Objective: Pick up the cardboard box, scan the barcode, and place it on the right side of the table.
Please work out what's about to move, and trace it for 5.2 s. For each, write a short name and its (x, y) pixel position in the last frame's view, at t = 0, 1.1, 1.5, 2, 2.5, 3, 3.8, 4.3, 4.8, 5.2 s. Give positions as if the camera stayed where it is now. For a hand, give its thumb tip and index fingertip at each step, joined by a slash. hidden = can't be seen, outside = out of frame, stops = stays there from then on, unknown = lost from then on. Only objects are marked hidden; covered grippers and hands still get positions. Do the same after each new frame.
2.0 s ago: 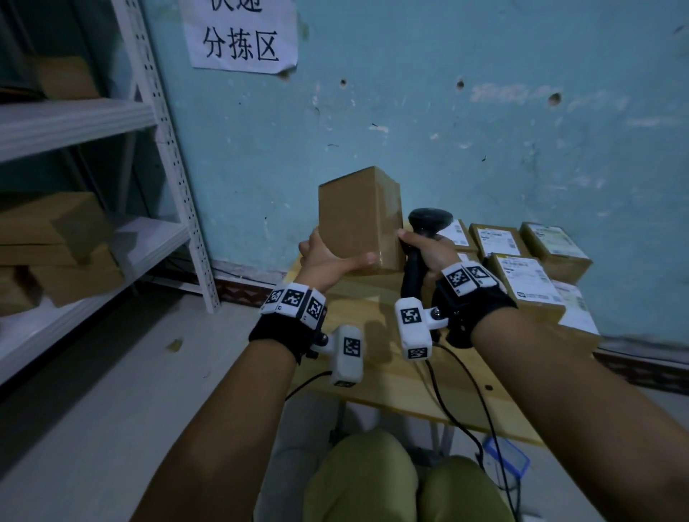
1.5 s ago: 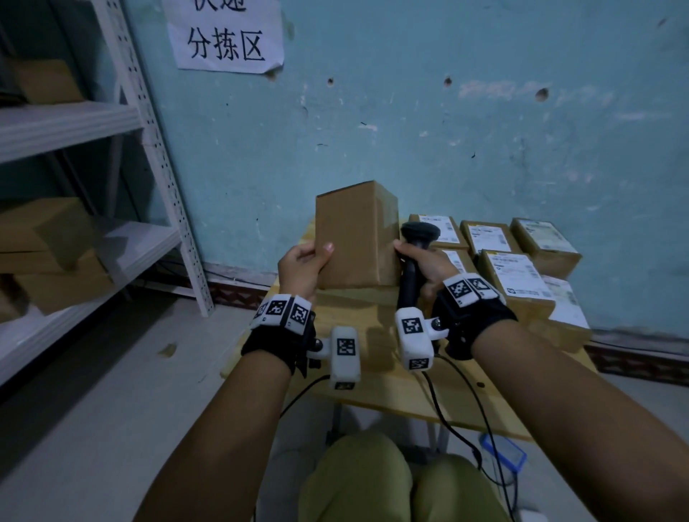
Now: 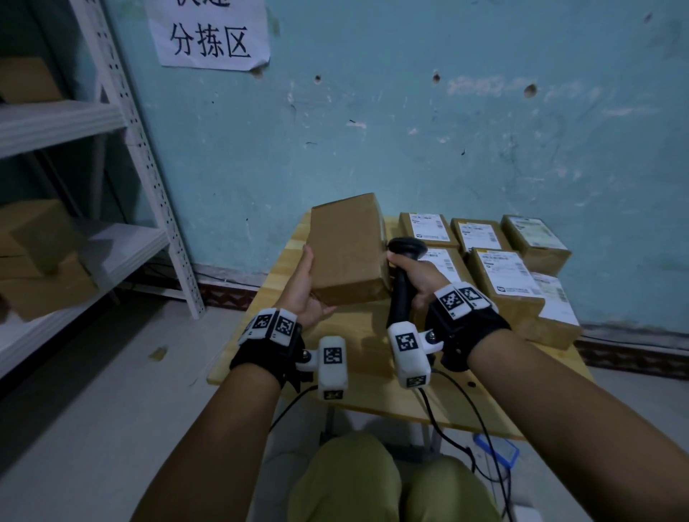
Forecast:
cardboard box with white label: (348, 249) (351, 256) (350, 254) (351, 270) (347, 265) (347, 264) (347, 273) (350, 267) (355, 273) (342, 258)
left hand: (308, 247)/(336, 257) (338, 275)/(334, 254) (333, 253)/(323, 245) (325, 249)/(347, 264) (315, 268)/(325, 260) (328, 263)/(326, 259) (339, 261)/(320, 253) (335, 252)/(325, 237) (365, 295)/(326, 225) (345, 246)/(327, 251)
right hand: (383, 256)/(388, 270) (387, 247)/(379, 247) (386, 252)/(378, 255) (383, 254)/(376, 258) (380, 268)/(385, 258) (381, 274)/(390, 262) (377, 270)/(383, 258) (376, 273)/(382, 263) (390, 276)/(383, 259) (383, 278)/(377, 264)

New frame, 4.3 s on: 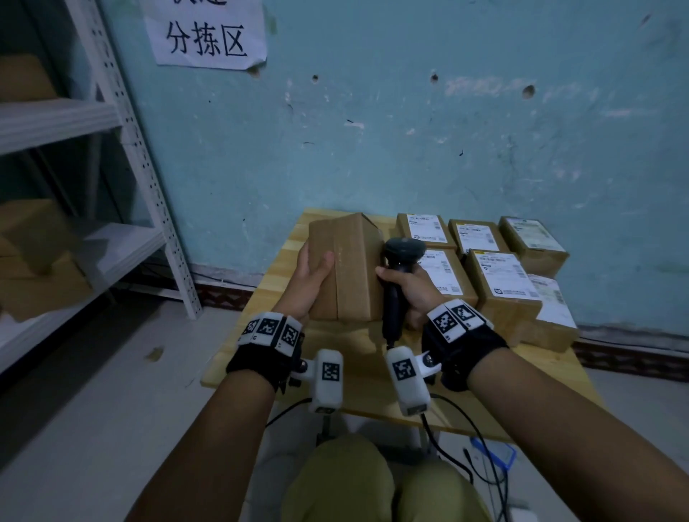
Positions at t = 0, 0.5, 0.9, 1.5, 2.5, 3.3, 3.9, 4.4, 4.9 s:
cardboard box with white label: (346, 268) (351, 275) (338, 259) (342, 263) (335, 268) (334, 252) (340, 252) (353, 260) (349, 245)
black barcode scanner: (396, 284) (403, 275) (397, 279) (402, 285) (394, 279) (400, 278) (410, 274) (413, 271) (412, 267)
left hand: (331, 253)/(321, 238) (361, 297)/(321, 226) (340, 248)/(323, 252) (316, 240)/(351, 257) (324, 264)/(292, 250) (344, 262)/(303, 245) (319, 250)/(295, 250) (315, 264)/(305, 263) (328, 270)/(281, 245)
right hand: (372, 274)/(378, 264) (386, 277)/(380, 260) (380, 280)/(373, 265) (384, 285)/(376, 269) (376, 280)/(376, 264) (386, 274)/(380, 262) (395, 264)/(386, 258) (399, 261)/(396, 260) (397, 256)/(389, 252)

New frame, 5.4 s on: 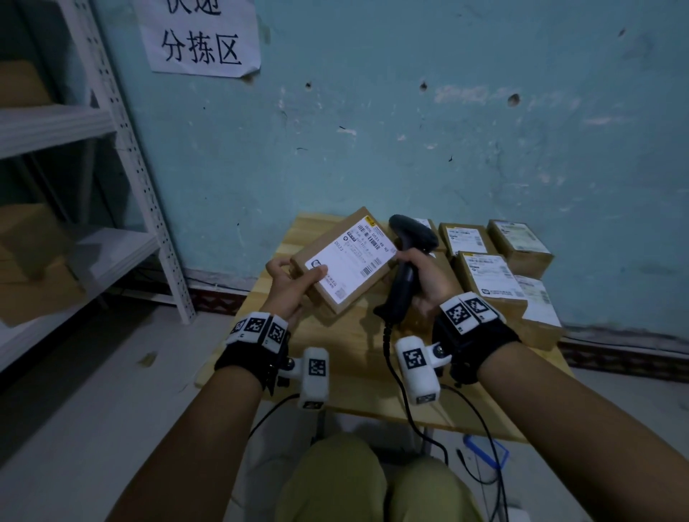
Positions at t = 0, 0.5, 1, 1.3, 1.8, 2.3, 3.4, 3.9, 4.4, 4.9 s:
cardboard box with white label: (347, 260) (357, 264) (336, 245) (343, 250) (338, 276) stops
black barcode scanner: (406, 267) (412, 261) (405, 262) (403, 263) (394, 275) (397, 270) (394, 291) (392, 297) (393, 297) (413, 298)
left hand: (321, 269)/(295, 264) (331, 288)/(310, 274) (323, 281)/(329, 277) (334, 291)/(322, 267) (333, 311)/(322, 296) (346, 309)/(317, 299) (347, 310)/(311, 299) (345, 311)/(311, 300) (350, 310)/(312, 299) (353, 308)/(310, 300)
right hand: (394, 256)/(390, 252) (398, 249)/(394, 242) (390, 252)/(382, 242) (387, 260)/(378, 248) (374, 268)/(369, 266) (377, 257)/(373, 262) (403, 239)/(379, 298) (396, 248)/(376, 304) (396, 247)/(375, 303) (421, 243)/(396, 306)

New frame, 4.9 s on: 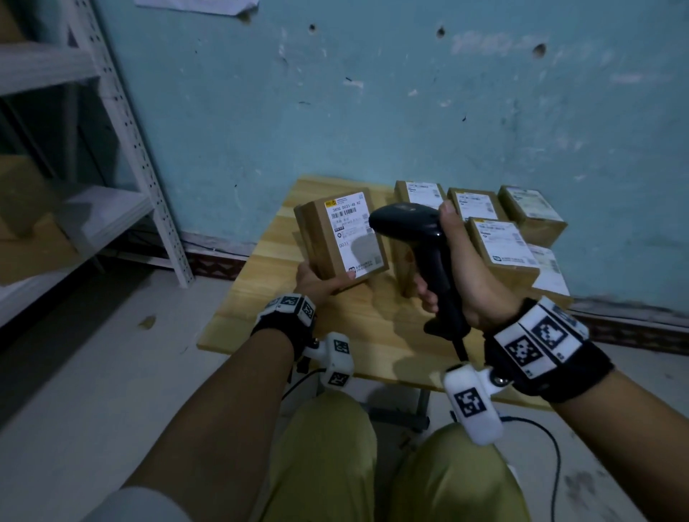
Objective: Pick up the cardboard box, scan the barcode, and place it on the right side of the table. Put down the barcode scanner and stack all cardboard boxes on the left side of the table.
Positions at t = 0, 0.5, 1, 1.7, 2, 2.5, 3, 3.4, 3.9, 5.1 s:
cardboard box with white label: (341, 238) (339, 237) (339, 237) (361, 249) (371, 244) stops
black barcode scanner: (428, 260) (451, 265) (456, 268) (460, 271) (456, 268) (394, 274) (356, 298) (344, 317) (339, 323) (345, 312)
left hand: (360, 272)/(314, 264) (350, 278)/(307, 264) (358, 278)/(311, 266) (355, 239)/(344, 250) (360, 233)/(355, 253) (382, 217)/(355, 239) (358, 263)/(349, 266) (323, 278)/(321, 282) (314, 287)/(313, 290) (315, 275)/(304, 257)
right hand: (441, 202)/(410, 269) (463, 201)/(424, 271) (466, 204)/(419, 276) (471, 218)/(433, 273) (467, 219)/(427, 261) (365, 261)/(384, 275) (353, 345)/(371, 303) (422, 361)/(430, 352) (492, 347)/(511, 365) (510, 353)/(505, 356)

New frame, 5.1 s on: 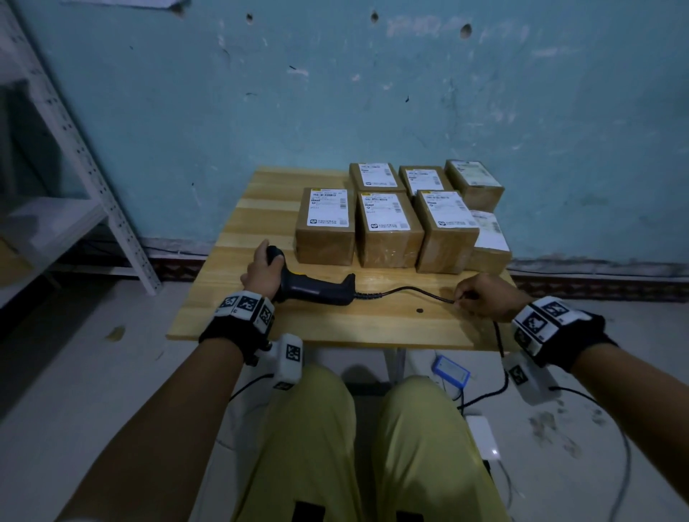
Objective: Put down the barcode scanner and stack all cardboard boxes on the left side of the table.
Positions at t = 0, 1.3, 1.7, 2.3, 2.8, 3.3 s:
cardboard box with white label: (326, 225) (326, 225) (322, 218) (288, 183) (269, 164) (263, 155)
black barcode scanner: (308, 287) (279, 300) stops
left hand: (276, 256)/(265, 241) (273, 223)/(259, 207) (297, 223)/(315, 219) (271, 165)/(274, 161) (255, 178)/(253, 165) (243, 174)/(246, 155)
right hand: (458, 305)/(455, 309) (384, 268)/(387, 260) (332, 242)/(328, 231) (292, 178)/(299, 156) (280, 167)/(275, 162) (259, 168)/(264, 151)

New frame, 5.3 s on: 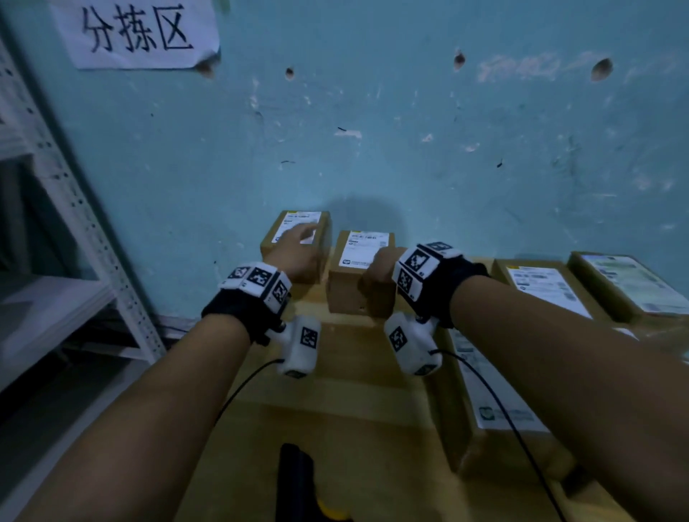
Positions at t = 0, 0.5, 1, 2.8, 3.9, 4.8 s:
cardboard box with white label: (361, 270) (355, 260) (350, 250) stops
cardboard box with white label: (495, 400) (495, 400) (495, 400) (401, 265) (413, 267) (402, 255)
left hand: (320, 250)/(320, 230) (292, 263)/(304, 239) (302, 247)/(303, 216) (322, 259)/(322, 224) (328, 262)/(323, 234) (302, 236)/(291, 207)

